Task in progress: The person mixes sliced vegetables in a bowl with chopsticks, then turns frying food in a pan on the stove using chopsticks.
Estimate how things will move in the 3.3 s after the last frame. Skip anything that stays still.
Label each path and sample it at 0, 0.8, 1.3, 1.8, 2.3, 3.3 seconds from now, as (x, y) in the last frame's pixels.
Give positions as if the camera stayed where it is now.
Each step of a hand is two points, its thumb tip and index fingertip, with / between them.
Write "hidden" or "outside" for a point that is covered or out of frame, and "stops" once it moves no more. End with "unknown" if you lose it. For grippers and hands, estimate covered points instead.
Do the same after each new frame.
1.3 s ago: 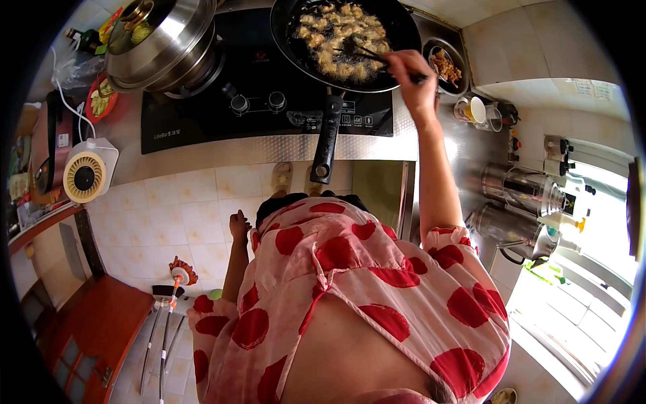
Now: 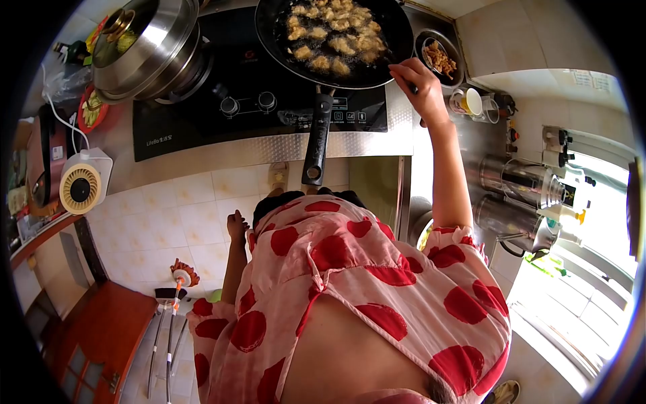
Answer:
black chopsticks: (396, 70) (423, 75) (415, 58) (423, 50) (373, 48) (418, 48)
right hand: (397, 74)/(396, 68) (455, 76)/(448, 71) (417, 59)/(417, 51) (433, 45)/(429, 43) (374, 50)/(370, 43) (434, 42)/(428, 41)

